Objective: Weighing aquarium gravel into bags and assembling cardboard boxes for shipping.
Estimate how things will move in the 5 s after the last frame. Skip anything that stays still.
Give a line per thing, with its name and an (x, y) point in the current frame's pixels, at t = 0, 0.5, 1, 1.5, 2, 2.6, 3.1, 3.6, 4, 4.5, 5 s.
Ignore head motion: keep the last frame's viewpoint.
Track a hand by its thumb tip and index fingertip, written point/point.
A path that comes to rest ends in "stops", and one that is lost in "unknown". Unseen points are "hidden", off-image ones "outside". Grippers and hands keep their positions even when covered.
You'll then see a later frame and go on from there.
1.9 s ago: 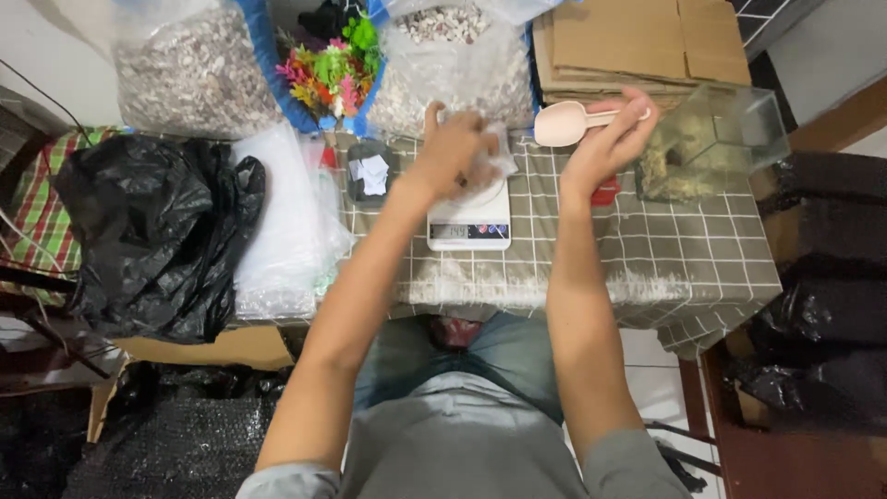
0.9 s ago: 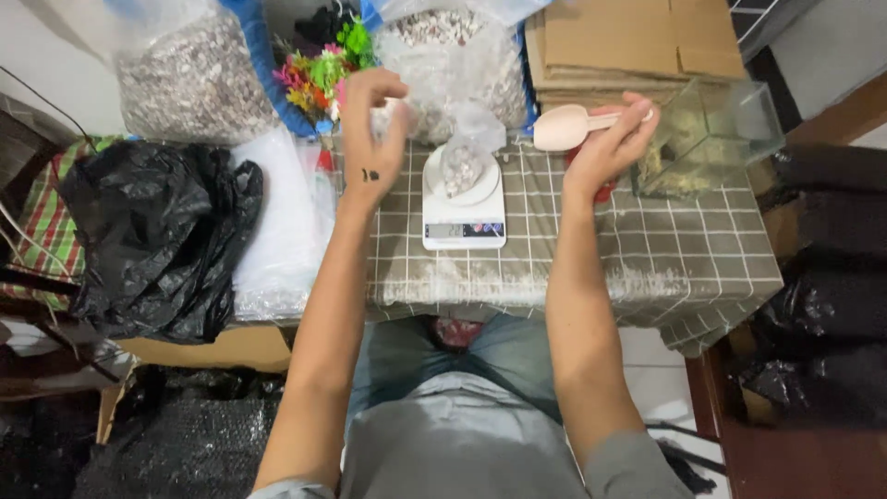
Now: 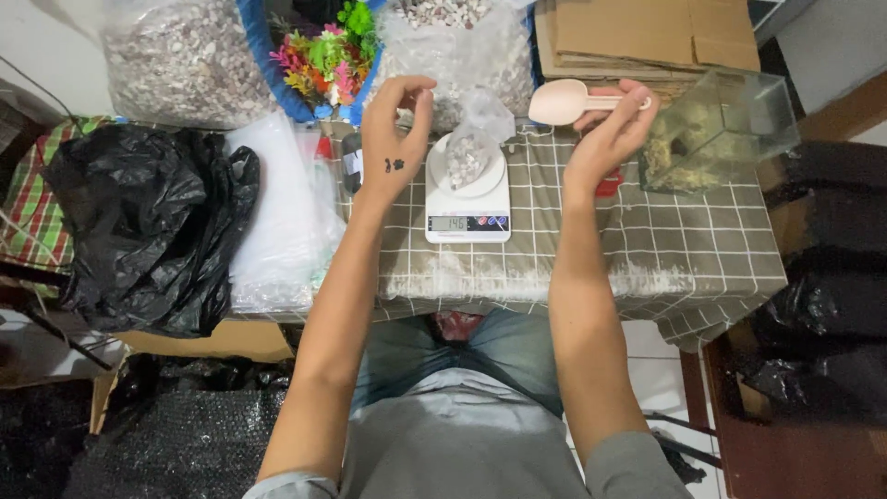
pale pink plastic scoop: (572, 103) outside outside outside (573, 77) (531, 91) (556, 91) (573, 95) (573, 87) outside (554, 86)
left hand: (423, 93)/(435, 87) (464, 60)/(464, 39) (463, 68)/(461, 49) (451, 34)/(451, 18) (494, 99)/(478, 97) (479, 85)/(482, 91) (455, 67)/(453, 61) (411, 73)/(417, 64) (414, 79)/(422, 72) (412, 58)/(423, 61) (475, 140)/(497, 109)
right hand: (642, 95)/(619, 87) (579, 2)/outside outside (600, 4)/(583, 0) (662, 76)/(635, 68) (596, 89)/(575, 79) (635, 99)/(616, 90) (659, 103)/(635, 94) (657, 100)/(636, 90) (537, 15)/outside (628, 66)/(626, 47)

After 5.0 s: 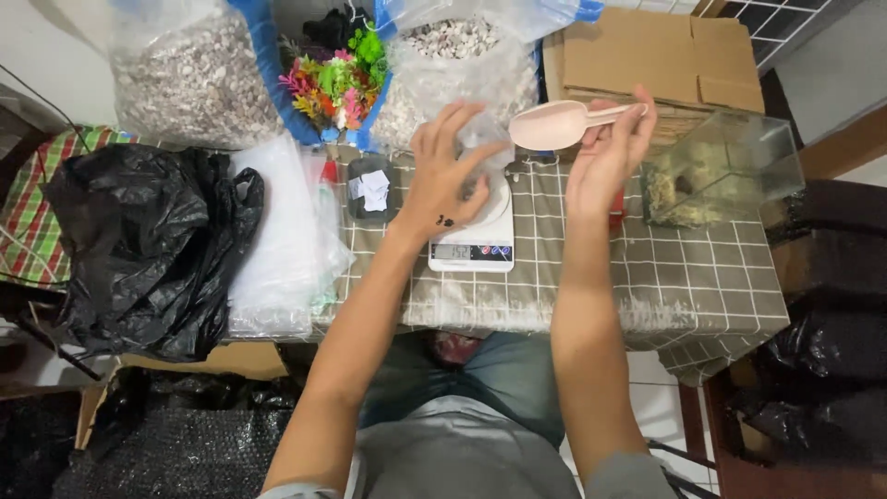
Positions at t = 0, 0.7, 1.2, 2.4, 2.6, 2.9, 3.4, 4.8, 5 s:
pale pink plastic scoop: (564, 123) (525, 136) (511, 159) (524, 153) (544, 147) (571, 130) (550, 52) (574, 131) (573, 131)
small clear bag of gravel: (478, 166) (472, 184) (474, 186) (478, 178) (485, 184) (475, 183) stops
left hand: (484, 175)/(507, 147) (449, 144)/(460, 119) (464, 145)/(477, 143) (471, 207)/(477, 140) (475, 199)/(494, 143) (438, 142)/(449, 98) (393, 84)/(396, 61) (445, 135)/(453, 106) (422, 107)/(426, 95)
right hand: (639, 108)/(637, 89) (596, 107)/(589, 97) (564, 122)/(562, 109) (582, 125)/(581, 120) (607, 126)/(607, 119) (645, 131)/(645, 126) (571, 66)/(569, 48) (645, 110)/(640, 97) (646, 111)/(640, 97)

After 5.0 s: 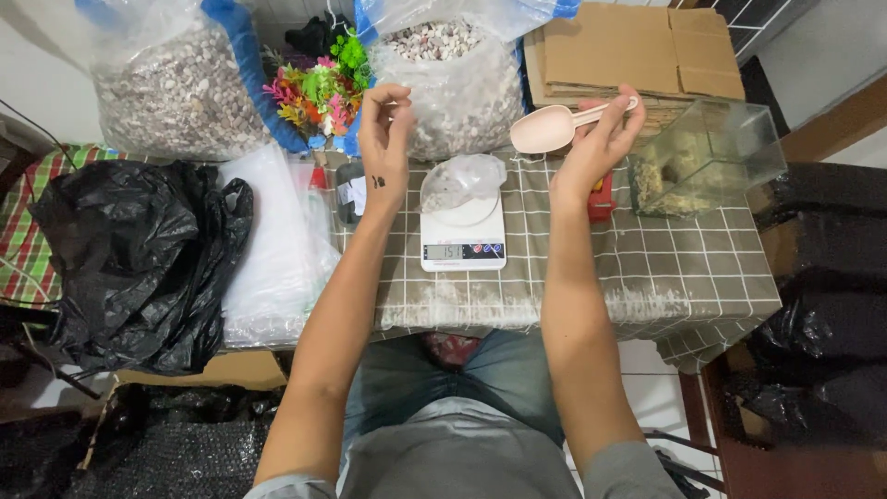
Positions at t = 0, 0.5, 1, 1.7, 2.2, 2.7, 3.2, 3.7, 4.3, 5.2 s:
pale pink plastic scoop: (557, 126) (554, 125) (528, 72) (482, 63) (495, 72) (540, 81) (540, 123) (510, 97) (497, 120) outside
left hand: (405, 109)/(408, 97) (432, 118)/(440, 126) (427, 114)/(432, 107) (440, 93)/(444, 90) (442, 106)/(458, 74) (431, 85)/(445, 65) (422, 110)/(425, 121) (419, 108)/(424, 102) (465, 125)/(469, 99) outside
right hand: (627, 102)/(621, 89) (622, 100)/(612, 88) (568, 87)/(565, 74) (524, 60)/(518, 52) (543, 64)/(535, 59) (608, 64)/(596, 54) (598, 99)/(585, 77) (573, 90)/(564, 89) (556, 81)/(541, 69) outside

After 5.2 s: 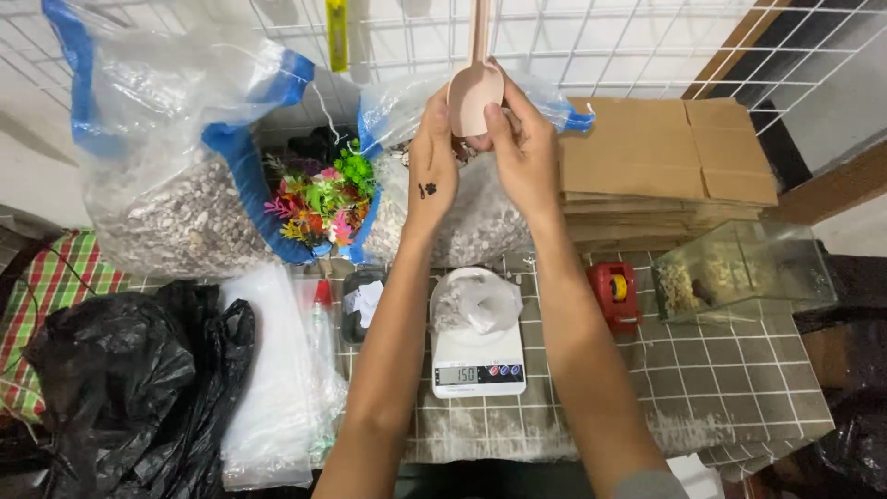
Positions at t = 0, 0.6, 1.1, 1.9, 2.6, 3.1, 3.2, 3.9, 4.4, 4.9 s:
small clear bag of gravel: (474, 302) (474, 302) (474, 302) (474, 302) (455, 286) (463, 295) (459, 294) (495, 328) (480, 325) (477, 320)
left hand: (440, 110)/(462, 82) (443, 104)/(460, 98) (447, 109)/(447, 90) (493, 250)/(493, 232) (453, 278)/(450, 263) (459, 262)/(450, 239) (456, 265)/(448, 237) (466, 321)/(483, 283) (456, 289)/(454, 296) (433, 285)/(425, 275)
right hand: (488, 106)/(489, 68) (494, 104)/(505, 58) (501, 108)/(521, 62) (536, 251)/(514, 240) (492, 278)/(474, 256) (475, 302)/(488, 310) (473, 305)/(483, 308) (494, 288)/(512, 260) (478, 295)/(475, 280) (484, 303)/(479, 299)

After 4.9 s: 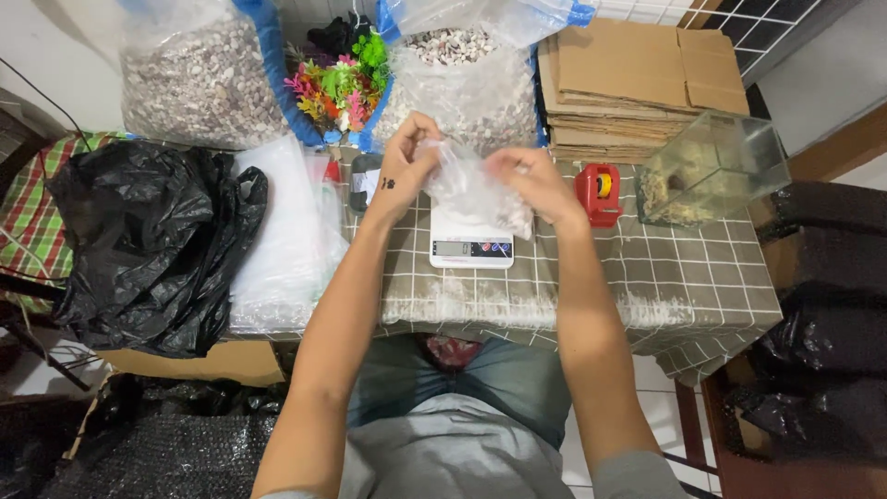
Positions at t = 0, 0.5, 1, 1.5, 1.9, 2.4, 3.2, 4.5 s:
small clear bag of gravel: (478, 190) (504, 153) (475, 153) (490, 190) (477, 198) (484, 180) (475, 157) (480, 151)
left hand: (442, 148)/(436, 138) (448, 141)/(443, 105) (435, 128)/(450, 143) (480, 161)/(485, 158) (467, 160)/(477, 166) (461, 152)/(472, 156) (451, 138)/(462, 150) (441, 132)/(453, 145)
right hand: (487, 169)/(482, 167) (527, 124)/(519, 135) (532, 128)/(529, 112) (591, 109)/(588, 107) (513, 155)/(502, 138) (562, 117)/(556, 101) (525, 136)/(530, 129) (594, 111)/(570, 99)

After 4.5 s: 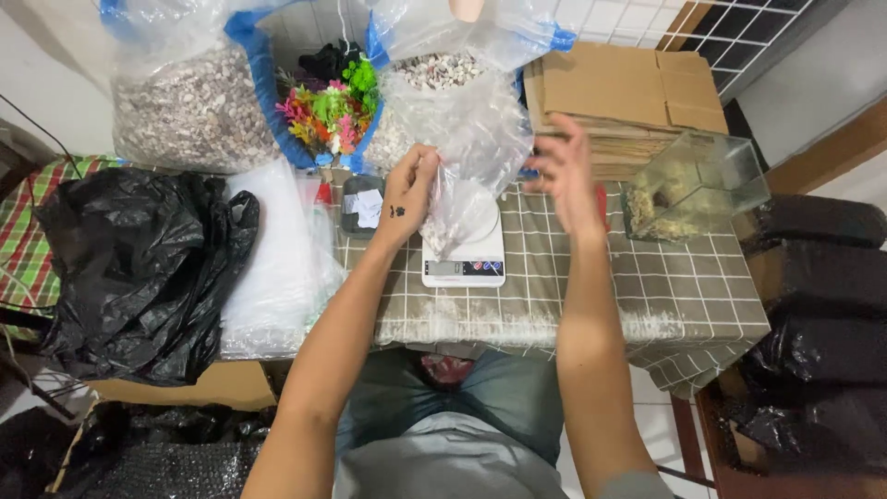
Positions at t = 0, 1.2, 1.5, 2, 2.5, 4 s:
small clear bag of gravel: (468, 169) (473, 177) (459, 158) (443, 151) (449, 167) (495, 163)
left hand: (430, 152)/(441, 163) (439, 156)/(444, 168) (418, 145)/(427, 152) (409, 141)/(422, 143) (413, 137)/(429, 130) (451, 201)/(473, 150)
right hand: (578, 129)/(555, 117) (562, 151)/(559, 153) (573, 131)/(577, 109) (477, 176)/(473, 147) (474, 182)/(466, 172) (511, 154)/(517, 145)

